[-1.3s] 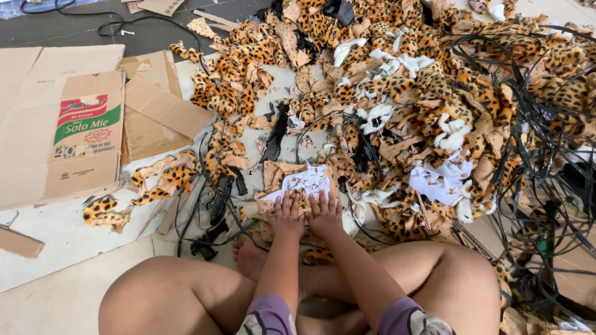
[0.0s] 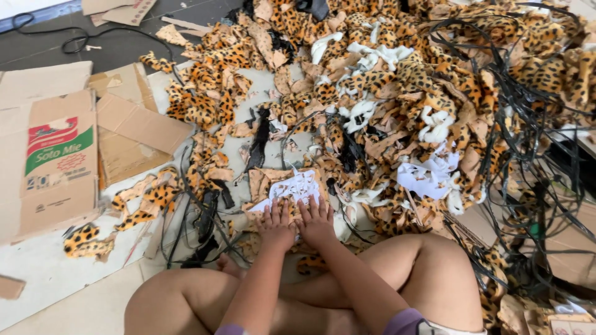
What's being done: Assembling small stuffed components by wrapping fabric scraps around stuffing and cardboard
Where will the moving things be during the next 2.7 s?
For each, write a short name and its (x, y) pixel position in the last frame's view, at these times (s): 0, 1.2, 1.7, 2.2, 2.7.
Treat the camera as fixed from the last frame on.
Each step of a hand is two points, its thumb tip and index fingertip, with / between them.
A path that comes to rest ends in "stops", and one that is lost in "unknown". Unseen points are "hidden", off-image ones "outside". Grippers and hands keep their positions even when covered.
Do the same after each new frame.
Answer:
left hand: (293, 222)/(285, 203) (278, 192)/(278, 189) (265, 192)/(267, 188) (308, 196)/(299, 179) (368, 217)/(366, 194)
right hand: (295, 220)/(300, 201) (301, 199)/(294, 189) (308, 196)/(306, 187) (304, 199)/(303, 181) (373, 199)/(375, 185)

